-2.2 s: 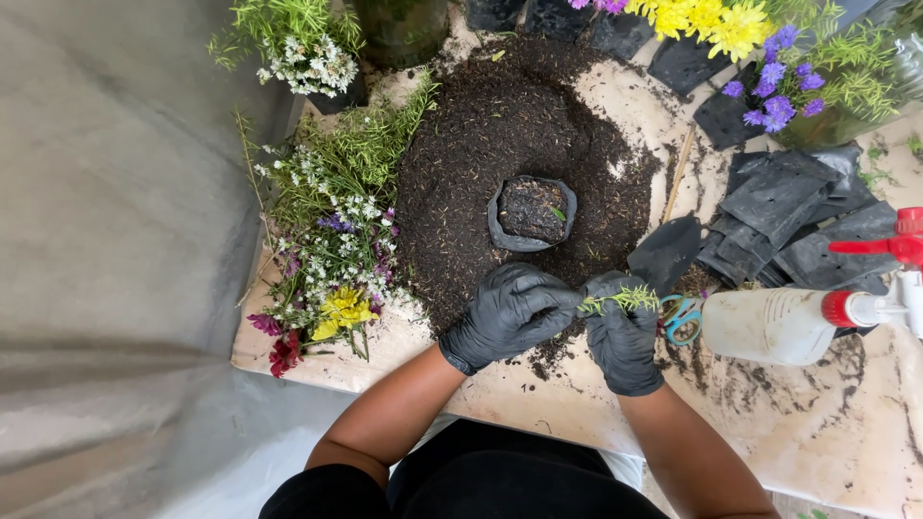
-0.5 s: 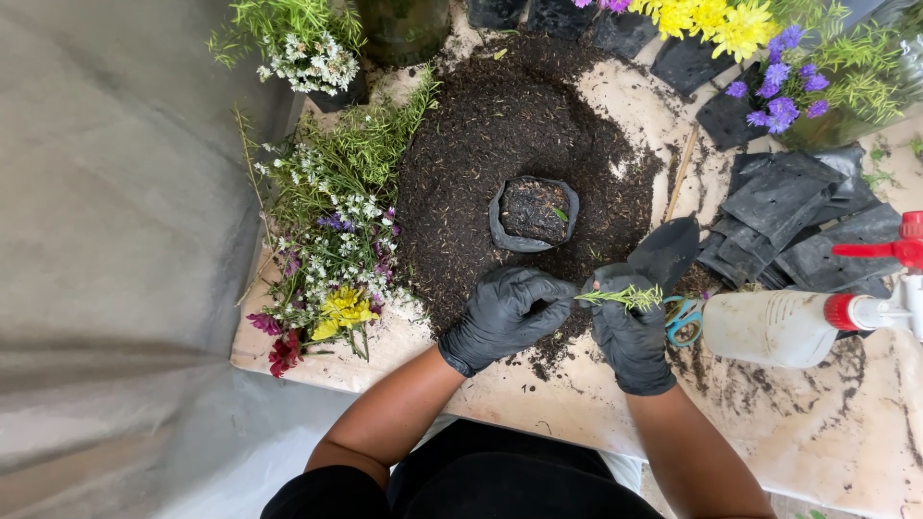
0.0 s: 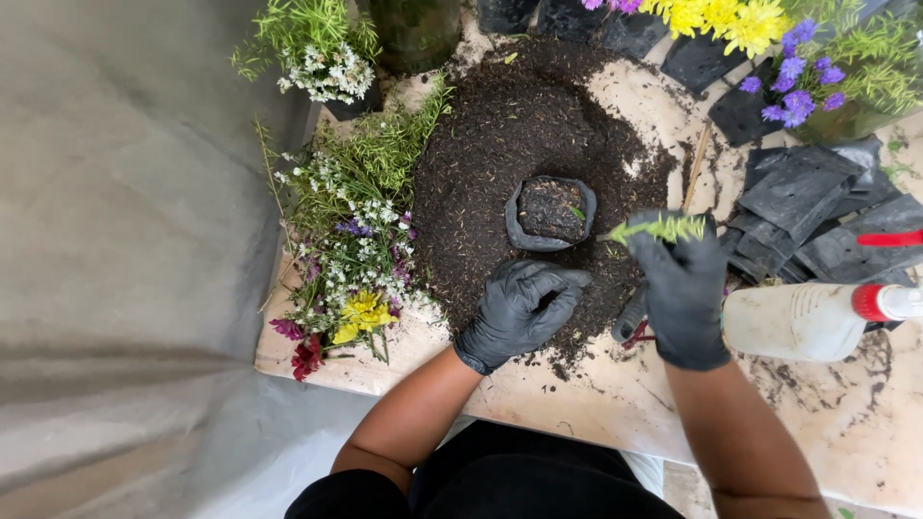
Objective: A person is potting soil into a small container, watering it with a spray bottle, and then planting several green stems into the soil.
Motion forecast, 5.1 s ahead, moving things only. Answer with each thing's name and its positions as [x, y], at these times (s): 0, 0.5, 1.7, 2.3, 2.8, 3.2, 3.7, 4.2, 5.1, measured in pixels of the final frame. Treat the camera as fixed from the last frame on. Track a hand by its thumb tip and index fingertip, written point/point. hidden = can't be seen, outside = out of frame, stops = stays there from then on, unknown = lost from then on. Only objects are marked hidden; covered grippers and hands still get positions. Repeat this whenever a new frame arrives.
small green sprig: [656, 229] [570, 172] [554, 172] [557, 173] [551, 173] [551, 178] [544, 183] stops
left hand: [584, 294]/[580, 288] [584, 295]/[589, 285] [584, 299]/[586, 283] [576, 292]/[579, 277] [579, 288]/[581, 275] [577, 286]/[581, 272] [577, 284]/[580, 272] [385, 180]/[383, 174] [381, 186]/[372, 161]
right hand: [634, 235]/[641, 220] [553, 180]/[561, 164] [533, 181]/[546, 165] [535, 184]/[546, 167] [527, 189]/[546, 179] [532, 191]/[548, 182] [561, 206]/[566, 164] [698, 288]/[688, 285] [670, 358]/[631, 334]

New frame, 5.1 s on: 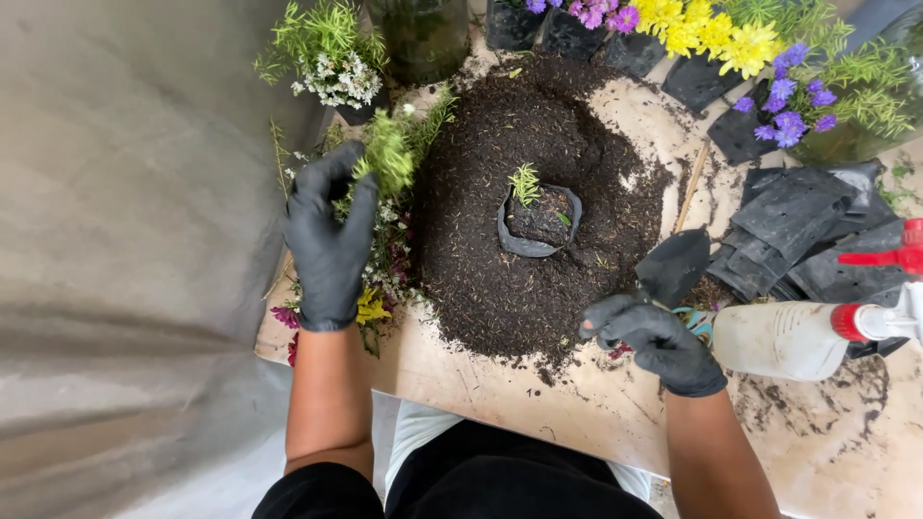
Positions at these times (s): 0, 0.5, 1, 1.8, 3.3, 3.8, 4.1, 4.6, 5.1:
bushy green sprig: [387, 153] [609, 303] [623, 301] [597, 277] [532, 237] [547, 237] [542, 238] [538, 226] [535, 227]
white spray bottle with red trigger: [800, 337] [800, 337] [800, 337] [800, 337] [805, 339] [666, 407] [647, 394] [637, 384] [633, 383]
left hand: [367, 177]/[358, 154] [584, 320]/[592, 290] [591, 314]/[601, 278] [561, 295]/[563, 284] [490, 257]/[477, 279] [494, 259]/[490, 268] [510, 260]/[486, 267] stops
right hand: [636, 355]/[601, 331] [567, 330]/[599, 276] [590, 310]/[606, 269] [627, 281]/[655, 256] [819, 316]/[865, 262] [644, 417]/[661, 343] [621, 406]/[631, 328] [601, 395]/[615, 318] [600, 399]/[614, 322]

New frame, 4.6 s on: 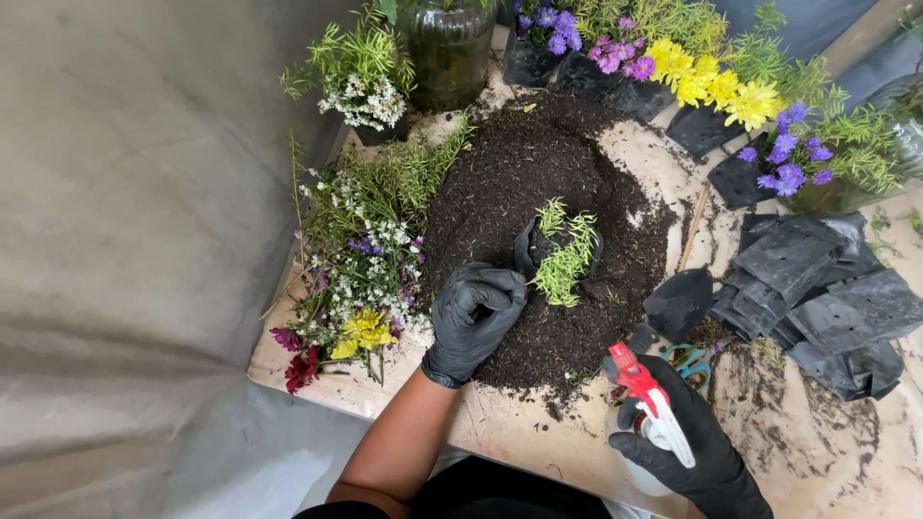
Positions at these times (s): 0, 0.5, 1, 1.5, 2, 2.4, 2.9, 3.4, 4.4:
bushy green sprig: [564, 262] [561, 263] [557, 262] [562, 267] [560, 266] [559, 266] [563, 264] [567, 267] [545, 264]
white spray bottle with red trigger: [653, 425] [648, 423] [646, 424] [651, 424] [647, 425] [652, 422] [670, 424] [672, 423] [647, 426]
left hand: [531, 297]/[511, 303] [528, 293]/[509, 307] [503, 285]/[505, 303] [520, 287]/[504, 297] [495, 277]/[499, 301] [516, 287]/[500, 298] [512, 286]/[494, 297] [517, 286]/[502, 298] [509, 286]/[493, 297]
right hand: [614, 435]/[626, 356] [613, 439]/[625, 359] [608, 441]/[620, 361] [619, 438]/[629, 359] [610, 443]/[619, 365] [621, 436]/[636, 355] [642, 429]/[646, 360] [647, 432]/[646, 374] [611, 447]/[625, 363]

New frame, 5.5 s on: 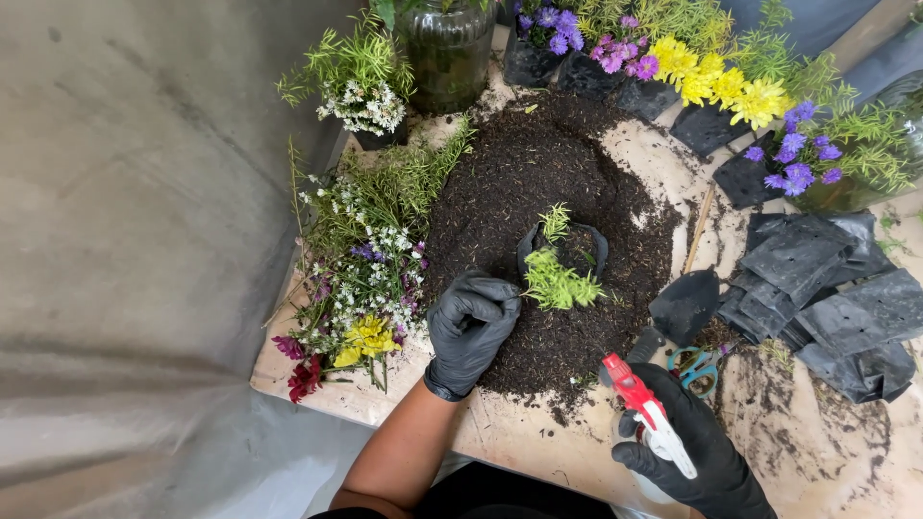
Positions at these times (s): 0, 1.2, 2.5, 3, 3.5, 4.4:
bushy green sprig: [558, 283] [539, 268] [599, 304] [591, 281] [608, 277] [594, 215]
white spray bottle with red trigger: [656, 434] [812, 433] [822, 414] stops
left hand: [520, 300]/[496, 316] [493, 280]/[468, 311] [544, 311]/[520, 321] [550, 309]/[534, 313] [550, 301]/[536, 300] [534, 295]/[521, 298]
right hand: [619, 449]/[628, 368] [875, 413]/[865, 417] [588, 324]/[605, 296] [587, 315]/[605, 286] [591, 287]/[607, 257] [601, 232]/[613, 222]

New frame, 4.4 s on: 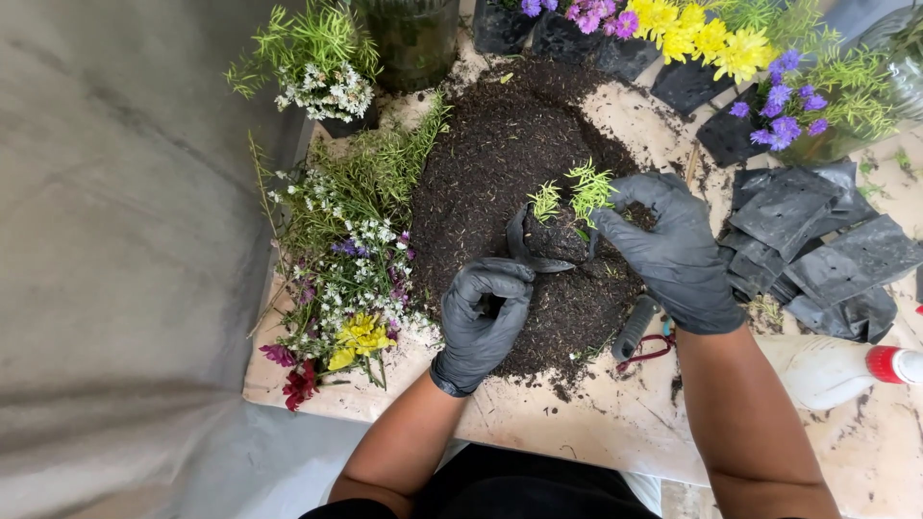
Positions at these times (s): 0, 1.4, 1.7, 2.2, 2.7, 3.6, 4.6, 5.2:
long branched green sprig: hidden hidden hidden hidden hidden hidden [458, 68] [500, 227]
left hand: [534, 283]/[522, 288] [531, 297]/[527, 283] [530, 299]/[525, 284] [536, 293]/[524, 286] [532, 298]/[530, 287] [462, 256]/[462, 245] [462, 91]/[450, 52] [466, 226]/[449, 190]
right hand: [596, 209]/[608, 198] [599, 205]/[614, 206] [598, 208]/[611, 207] [580, 208]/[595, 205] [588, 216]/[600, 198] [688, 365]/[671, 359] [685, 399]/[673, 387] [648, 374]/[634, 370]

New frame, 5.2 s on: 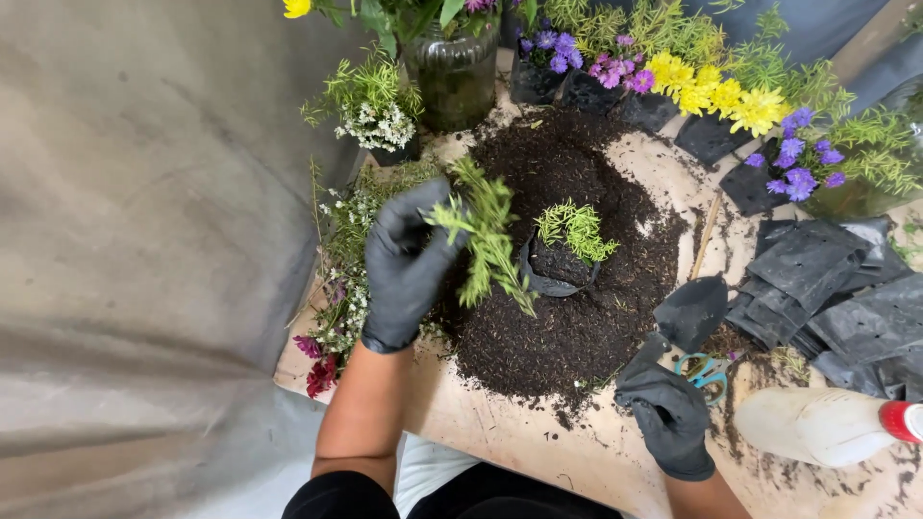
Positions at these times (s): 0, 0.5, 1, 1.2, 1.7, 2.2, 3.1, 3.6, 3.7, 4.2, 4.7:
long branched green sprig: [483, 231] [593, 328] [693, 305] [678, 304] [572, 326] [723, 363] [654, 326] [648, 310] [643, 310] [644, 310] [469, 214]
thin green sprig: hidden hidden [486, 302] [479, 295] [456, 273] [456, 273] [456, 273] [456, 273] [456, 273] [456, 273] hidden
left hand: [456, 228]/[442, 196] [574, 337]/[576, 318] [497, 253]/[495, 237] [495, 260]/[491, 240] [578, 349]/[574, 289] [555, 346]/[595, 288] [587, 337]/[597, 317] [583, 326]/[587, 309] [584, 326]/[587, 310] [589, 326]/[593, 309] [497, 264]/[475, 226]
right hand: [635, 397]/[623, 393] [588, 370]/[592, 330] [685, 315]/[698, 301] [693, 332]/[704, 319] [602, 372]/[611, 347] [710, 399]/[716, 357] [646, 350]/[675, 330] [649, 380]/[690, 304] [645, 366]/[694, 303] [625, 378]/[680, 310] [878, 409]/[918, 389]

